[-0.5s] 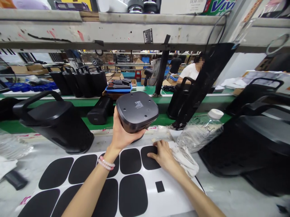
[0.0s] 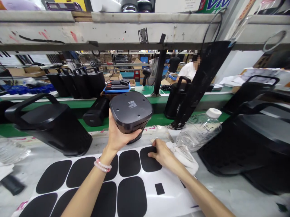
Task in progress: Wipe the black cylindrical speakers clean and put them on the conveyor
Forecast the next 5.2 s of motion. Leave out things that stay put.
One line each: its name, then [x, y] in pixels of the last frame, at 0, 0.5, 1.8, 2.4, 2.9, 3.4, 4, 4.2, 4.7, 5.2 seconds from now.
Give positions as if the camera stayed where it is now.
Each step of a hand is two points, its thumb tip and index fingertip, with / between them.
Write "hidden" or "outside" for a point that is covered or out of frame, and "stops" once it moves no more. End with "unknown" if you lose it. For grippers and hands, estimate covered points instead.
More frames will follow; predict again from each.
black cylindrical speaker with handle: [131, 117] [130, 117] [130, 116] [133, 119] [161, 142] [146, 140] [143, 138] stops
black adhesive pad with square cutout: [150, 159] [151, 161] [155, 169] [186, 133] [218, 139] [182, 145] [169, 144] [166, 144] [162, 143] [162, 143]
left hand: [140, 129]/[114, 104] [139, 129]/[113, 104] [137, 129]/[109, 101] [137, 135]/[112, 98] [154, 156]/[147, 118] [151, 157]/[144, 114] stops
right hand: [151, 154]/[153, 147] [154, 155]/[151, 151] [163, 164]/[157, 161] [191, 133]/[194, 128] [229, 136]/[226, 127] [192, 139]/[192, 134] [180, 141]/[180, 134] [177, 140]/[178, 134] [173, 139]/[175, 134] [173, 139]/[175, 134]

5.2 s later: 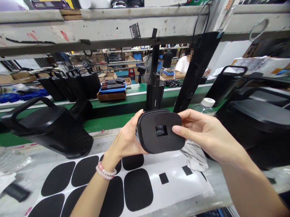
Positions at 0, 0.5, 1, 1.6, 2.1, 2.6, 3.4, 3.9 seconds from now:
black cylindrical speaker with handle: [143, 131] [143, 131] [143, 131] [144, 132] [153, 131] [152, 129] [162, 152] hidden
black adhesive pad with square cutout: [162, 131] [161, 131] [161, 131] [161, 133] [158, 131] [156, 128] [182, 165] hidden
left hand: [153, 149]/[143, 109] [154, 150]/[143, 109] [154, 149]/[144, 109] [152, 150]/[144, 110] [151, 149]/[142, 109] [150, 144]/[141, 108] [157, 166]/[177, 133] [92, 166]/[99, 138]
right hand: [172, 128]/[174, 124] [170, 127]/[171, 123] [169, 128]/[170, 124] [168, 126]/[169, 124] [183, 110]/[197, 99] [169, 109]/[165, 95] [168, 120]/[154, 137] unknown

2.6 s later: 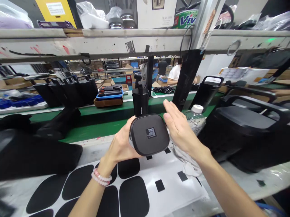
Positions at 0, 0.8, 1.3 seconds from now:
black cylindrical speaker with handle: [147, 134] [156, 157] hidden
black adhesive pad with square cutout: [151, 134] [175, 170] hidden
left hand: [146, 150]/[136, 115] [152, 172]/[168, 138] [87, 174]/[95, 145]
right hand: [162, 116]/[159, 102] [162, 126]/[150, 143] unknown

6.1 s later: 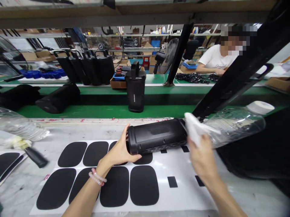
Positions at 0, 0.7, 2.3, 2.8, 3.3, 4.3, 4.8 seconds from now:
black cylindrical speaker with handle: [157, 136] [166, 134] [158, 135] [158, 134] [159, 134] [160, 132] [156, 136]
white wiping cloth: hidden [152, 132] hidden hidden hidden [154, 127] [160, 122]
left hand: [138, 155]/[127, 123] [140, 157]/[132, 125] [139, 149]/[127, 121] [139, 150]/[127, 122] [139, 150]/[127, 122] [139, 152]/[130, 123] [139, 153]/[130, 123]

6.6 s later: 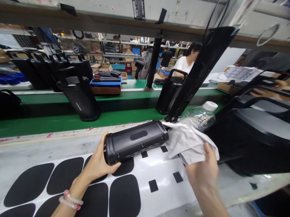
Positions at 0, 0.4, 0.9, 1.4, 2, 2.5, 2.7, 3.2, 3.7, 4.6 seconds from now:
black cylindrical speaker with handle: [137, 142] [136, 142] [134, 149] [134, 149] [138, 147] [140, 147] [139, 148] [148, 145] [140, 150] [143, 151]
white wiping cloth: [190, 143] [165, 126] [153, 138] [152, 134] [162, 127] [168, 134] [162, 137] [140, 147] [169, 145] [181, 140]
left hand: [117, 159]/[107, 131] [119, 160]/[110, 133] [123, 171]/[111, 135] [122, 167]/[113, 136] [123, 176]/[112, 138] [122, 173]/[113, 137] [123, 173]/[111, 135] [123, 174]/[113, 138] [122, 174]/[116, 139] [123, 168]/[117, 139]
right hand: [195, 141]/[184, 130] [157, 139]/[154, 123] [140, 155]/[135, 137] [137, 147]/[136, 132] [162, 136]/[165, 121] [166, 140]/[166, 126] [145, 148]/[143, 131] [126, 155]/[124, 137] [166, 159]/[164, 143] [176, 157]/[173, 137]

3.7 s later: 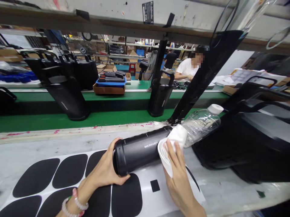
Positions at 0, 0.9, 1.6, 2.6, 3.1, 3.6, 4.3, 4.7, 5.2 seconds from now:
black cylindrical speaker with handle: [143, 149] [146, 151] [150, 157] [141, 142] [136, 140] [153, 129] [147, 139] [144, 139] [143, 138]
white wiping cloth: [172, 146] [185, 142] [196, 160] [219, 156] [166, 114] [188, 120] [184, 132] [180, 141] [201, 91]
left hand: [125, 172]/[120, 138] [126, 167]/[121, 137] [126, 155]/[118, 151] [132, 145]/[137, 119] [129, 141]/[132, 119] [164, 145]/[136, 111] [158, 139]/[140, 105] [154, 140]/[142, 106] [151, 136]/[136, 105]
right hand: [169, 160]/[167, 144] [179, 159]/[176, 138] [194, 146]/[183, 141] [242, 127]/[226, 125] [157, 126]/[154, 103] [186, 115]/[176, 112] unknown

